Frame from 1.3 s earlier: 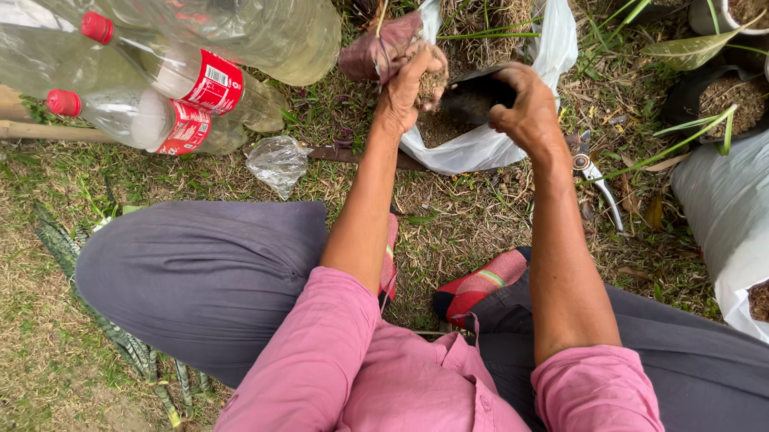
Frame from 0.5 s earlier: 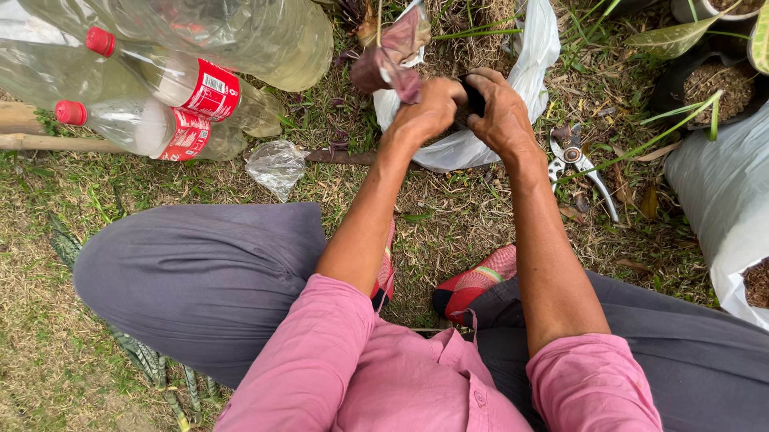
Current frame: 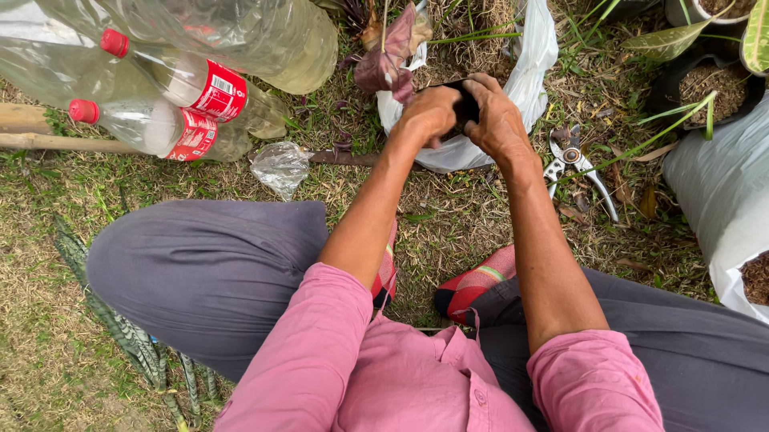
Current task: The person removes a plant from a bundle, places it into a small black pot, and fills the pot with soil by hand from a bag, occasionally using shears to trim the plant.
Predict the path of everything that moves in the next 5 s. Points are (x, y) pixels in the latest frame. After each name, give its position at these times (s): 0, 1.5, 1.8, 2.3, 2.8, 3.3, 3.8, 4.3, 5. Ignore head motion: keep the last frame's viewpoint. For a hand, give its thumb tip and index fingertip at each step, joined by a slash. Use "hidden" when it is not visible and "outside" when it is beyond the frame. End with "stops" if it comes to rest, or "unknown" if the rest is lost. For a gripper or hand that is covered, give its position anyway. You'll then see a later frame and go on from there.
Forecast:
seedling with thin green leaves: (471, 37) (471, 37) (463, 35) (443, 42) (474, 70) (466, 78) (464, 86) (473, 90) (482, 83)
left hand: (441, 120)/(455, 98) (419, 53)/(407, 28) (426, 52)/(407, 32) (444, 60)/(435, 60) (465, 84)/(456, 81) (469, 89)/(465, 83) (461, 90)/(463, 85) (471, 86)/(471, 80) (457, 97)/(447, 92)
right hand: (473, 128)/(467, 81) (484, 119)/(468, 80) (480, 121)/(470, 80) (488, 112)/(481, 69) (474, 111)/(475, 78) (472, 107)/(473, 84) (469, 108)/(469, 80) (469, 105)/(476, 86) (478, 87)/(485, 80)

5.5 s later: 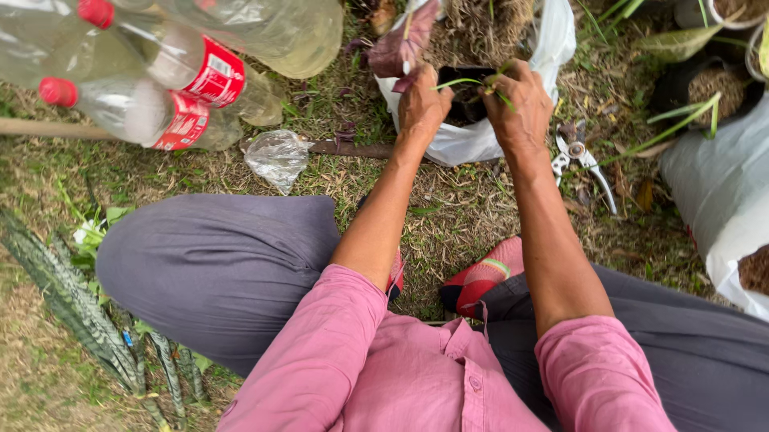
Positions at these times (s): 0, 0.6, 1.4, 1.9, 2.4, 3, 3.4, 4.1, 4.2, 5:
small black plastic nursery pot: (465, 96) (502, 114) (622, 202) (610, 199) (612, 203) (605, 198) (602, 201) stops
seedling with thin green leaves: (485, 83) (532, 101) (654, 193) (641, 209) (642, 205) (614, 199) (619, 195) (625, 197) (627, 198) (619, 198)
left hand: (447, 88)/(432, 76) (479, 95)/(489, 80) (607, 168)/(623, 160) (592, 175)/(603, 164) (590, 199)/(597, 193) (579, 200)/(589, 188) (588, 200)/(590, 191) (590, 198)/(590, 193) (589, 196)/(588, 192) (587, 191)/(587, 192)
right hand: (481, 93)/(487, 84) (524, 109)/(530, 104) (645, 206)/(652, 204) (623, 212)/(635, 212) (627, 204)/(637, 201) (591, 214)/(614, 200) stops

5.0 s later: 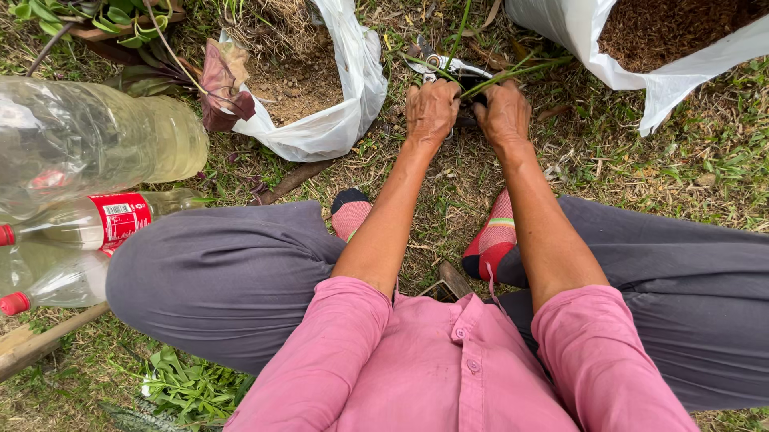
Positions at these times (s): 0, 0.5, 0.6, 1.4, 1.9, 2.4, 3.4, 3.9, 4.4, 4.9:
small black plastic nursery pot: (469, 98) (466, 103) (465, 104) (469, 102) (467, 106) (468, 99) (461, 95) (457, 79) (448, 71) (446, 70)
seedling with thin green leaves: (485, 83) (480, 93) (477, 93) (476, 96) (475, 93) (472, 93) (468, 108) hidden hidden hidden
left hand: (454, 98)/(454, 99) (453, 102)/(453, 94) (453, 102)/(453, 94) (463, 113)/(463, 94) (456, 96)/(460, 88) (453, 92)/(465, 89) (443, 79)/(451, 73) (640, 15)/(646, 13) outside outside
right hand: (477, 111)/(477, 92) (471, 111)/(478, 94) (472, 111)/(478, 97) (466, 117)/(469, 98) (465, 111)/(471, 86) (466, 104)/(467, 90) (470, 103)/(469, 99) (463, 104)/(474, 92) (466, 97)/(471, 85) (468, 101)/(465, 94)

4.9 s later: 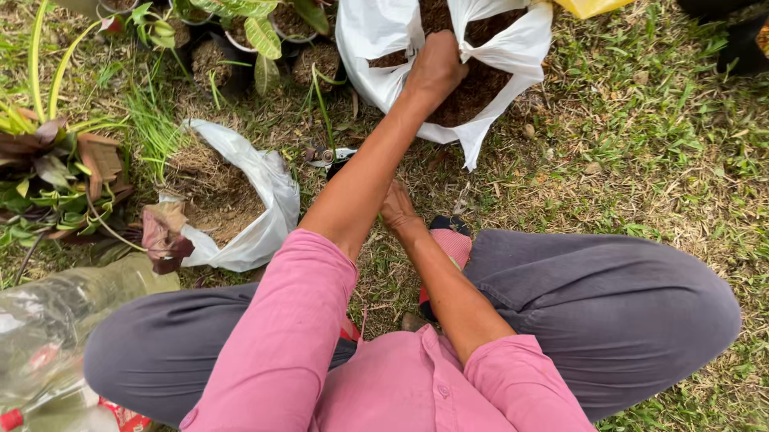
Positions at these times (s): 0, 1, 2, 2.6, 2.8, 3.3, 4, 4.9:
small black plastic nursery pot: (340, 169) (357, 186) (363, 184) (351, 187) (354, 186) (350, 191) (346, 189) (360, 191)
seedling with thin green leaves: hidden (369, 203) (367, 189) (360, 181) (364, 183) (357, 187) (353, 187) (366, 178)
left hand: (462, 65)/(462, 54) (351, 188)/(356, 175) (345, 189)/(351, 185) (352, 210)/(351, 199) (327, 184)/(331, 183) (463, 97)/(461, 71) (459, 72)/(462, 76) (346, 202)/(345, 194)

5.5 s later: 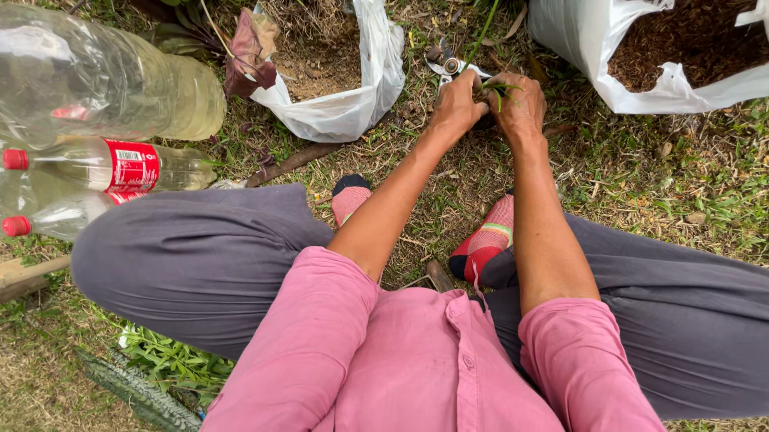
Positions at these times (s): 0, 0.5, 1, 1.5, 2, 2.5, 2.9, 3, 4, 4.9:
small black plastic nursery pot: (484, 101) (481, 101) (473, 100) (479, 98) (491, 98) (490, 102) (485, 102) (482, 97) (514, 58) (543, 95)
seedling with thin green leaves: (493, 88) (491, 92) (493, 94) (492, 97) (504, 101) (504, 100) (500, 96) (500, 87) (527, 36) (562, 75)
left hand: (484, 106)/(474, 86) (469, 109)/(470, 98) (477, 142)/(483, 111) (452, 130)/(465, 114) (467, 104)/(467, 102) (469, 111)/(476, 106) (467, 108)/(465, 101) (464, 105)/(463, 99) (479, 47)/(484, 48) (495, 96)/(483, 94)
right hand: (490, 94)/(490, 81) (487, 97)/(488, 85) (490, 95)/(491, 87) (488, 101)/(491, 89) (507, 99)/(510, 89) (506, 95)/(507, 96) (498, 106)/(496, 96) (501, 103)/(496, 90) (553, 69)/(545, 35) (579, 78)/(561, 52)

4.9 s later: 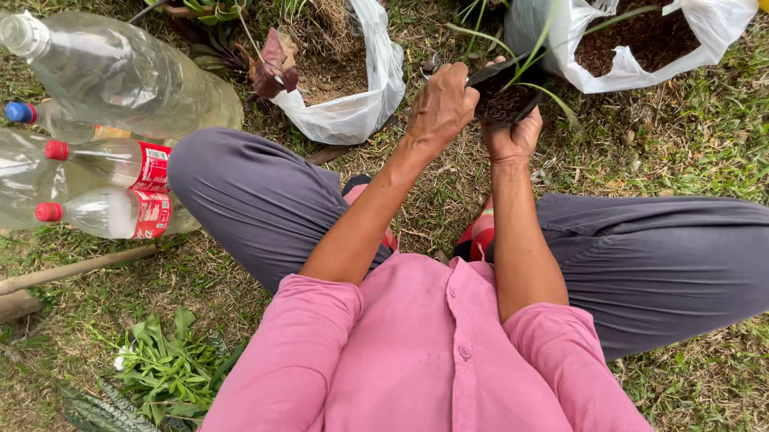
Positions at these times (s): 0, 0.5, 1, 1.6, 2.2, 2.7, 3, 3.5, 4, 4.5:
small black plastic nursery pot: (505, 94) (515, 96) (523, 83) (501, 67) (490, 97) (511, 91) (500, 85) (483, 90) (474, 101) (475, 95)
seedling with thin green leaves: (517, 77) (531, 80) (529, 67) (524, 63) (490, 70) (510, 65) (501, 58) (470, 62) (462, 70) (473, 69)
left hand: (468, 88)/(459, 89) (469, 97)/(461, 104) (514, 114)/(491, 98) (534, 108)/(520, 119) (469, 79)/(460, 71) (469, 84)/(464, 80) (463, 83)/(459, 72) (454, 78)/(456, 64) (451, 53)/(447, 59) (449, 52)/(450, 54)
right hand: (530, 86)/(514, 67) (532, 89)/(519, 70) (541, 90)/(522, 70) (536, 97)/(500, 81) (530, 89)/(492, 69) (526, 93)/(498, 71) (522, 76)/(491, 61) (527, 61)/(478, 55) (507, 65)/(463, 68) (522, 66)/(470, 64)

